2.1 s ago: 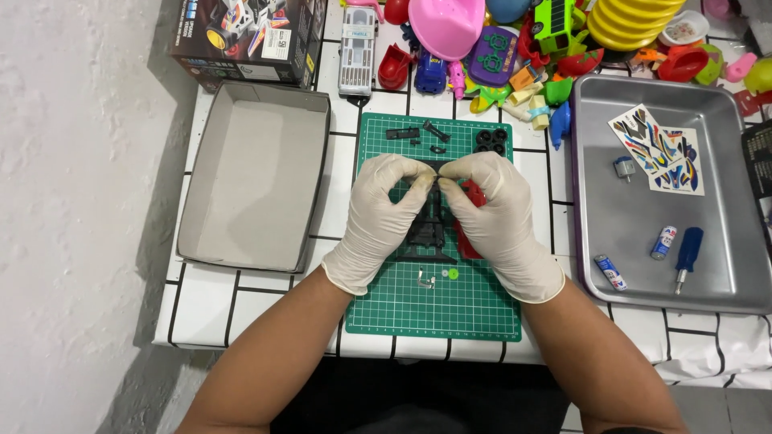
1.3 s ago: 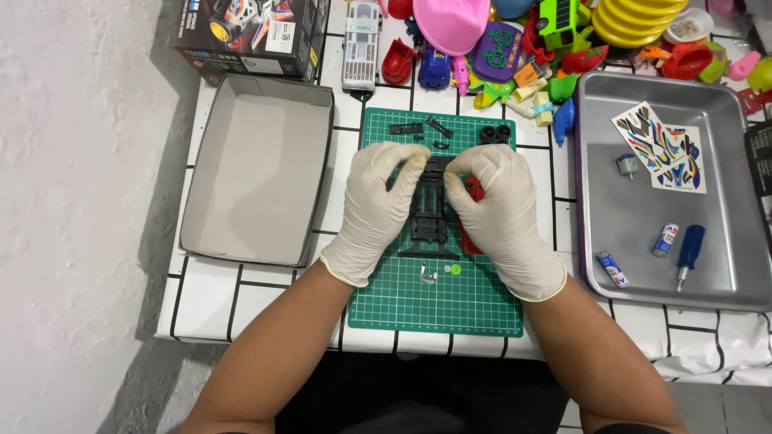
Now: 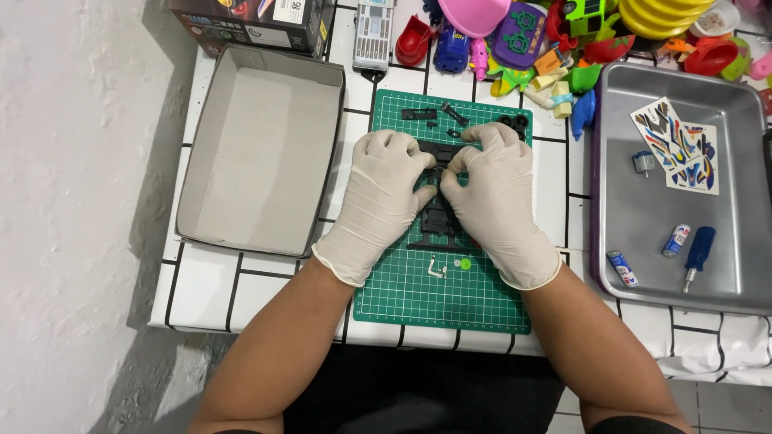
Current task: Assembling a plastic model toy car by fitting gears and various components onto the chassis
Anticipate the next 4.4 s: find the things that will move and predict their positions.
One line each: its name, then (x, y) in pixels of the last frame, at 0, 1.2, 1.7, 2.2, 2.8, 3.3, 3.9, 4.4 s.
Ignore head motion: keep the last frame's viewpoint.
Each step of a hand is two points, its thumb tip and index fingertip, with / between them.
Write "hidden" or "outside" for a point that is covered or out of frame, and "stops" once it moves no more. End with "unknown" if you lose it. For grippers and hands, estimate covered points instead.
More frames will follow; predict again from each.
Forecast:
black plastic gear cover: (419, 115) (419, 115) (419, 115) (419, 115) (431, 109) (506, 148) (494, 155) (464, 148)
left hand: (433, 188)/(429, 166) (432, 189)/(435, 168) (432, 156)/(442, 143) (421, 139)/(420, 121) (419, 110)/(418, 111) (504, 149)/(509, 138) (475, 153)/(493, 147) (454, 152)/(461, 133)
right hand: (453, 174)/(459, 178) (456, 179)/(456, 177) (495, 146)/(485, 145) (551, 130)/(543, 125) (546, 137)/(542, 133) (514, 148)/(529, 136) (493, 155)/(505, 142) (481, 150)/(486, 133)

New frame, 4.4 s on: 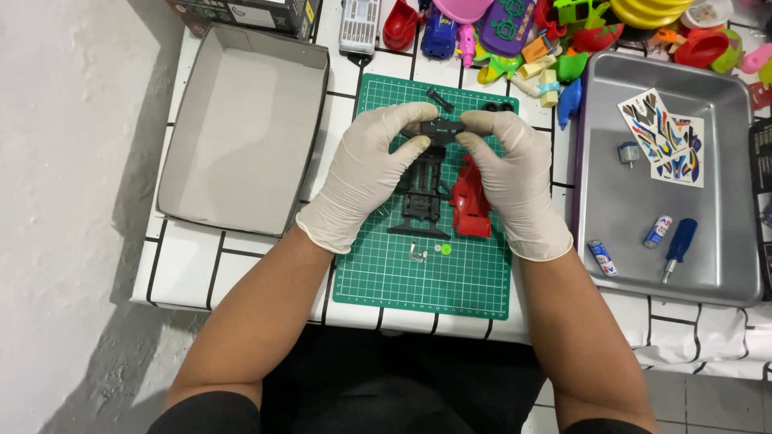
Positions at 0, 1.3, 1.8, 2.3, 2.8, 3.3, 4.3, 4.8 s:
black toy car chassis: (423, 187) (426, 182) (426, 183) (429, 181) (425, 176) (431, 155) (435, 149) (439, 151)
black plastic gear cover: (442, 130) (432, 142) (430, 141) (432, 141) (432, 138) (439, 123) (443, 126) (448, 129)
left hand: (430, 133)/(437, 114) (416, 148)/(420, 142) (416, 148)/(419, 141) (417, 140)/(418, 139) (418, 138)/(411, 137) (420, 120)/(413, 115) (423, 120)/(423, 108) (435, 128)/(430, 114)
right hand: (460, 133)/(464, 116) (446, 156)/(445, 144) (445, 153)/(444, 145) (446, 153)/(450, 145) (447, 150)/(453, 148) (449, 134)/(457, 119) (458, 136)/(463, 125) (453, 143)/(458, 136)

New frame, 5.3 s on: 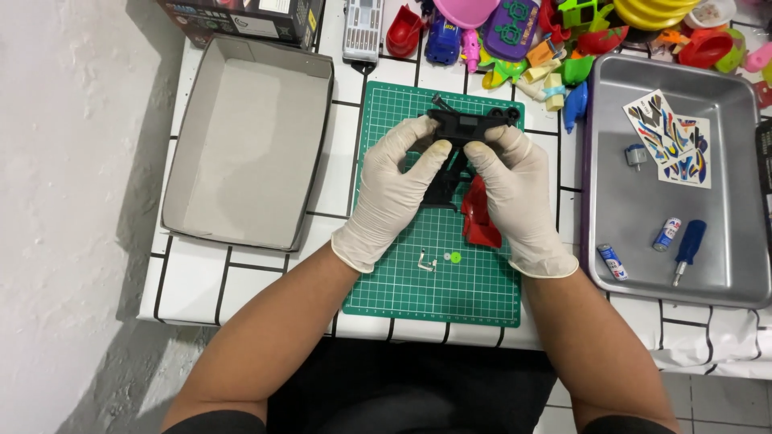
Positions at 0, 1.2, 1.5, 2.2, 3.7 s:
black toy car chassis: (454, 160) (439, 170) (439, 169) (438, 165) (440, 194)
black plastic gear cover: (461, 136) (450, 130) (451, 129) (447, 124) hidden
left hand: (451, 141)/(444, 125) (440, 131)/(433, 122) (446, 131)/(437, 122) (435, 122)/(427, 116) (447, 157)/(446, 144)
right hand: (467, 145)/(467, 139) (453, 153)/(469, 97) (455, 151)/(464, 100) (470, 141)/(465, 106) (471, 146)/(452, 132)

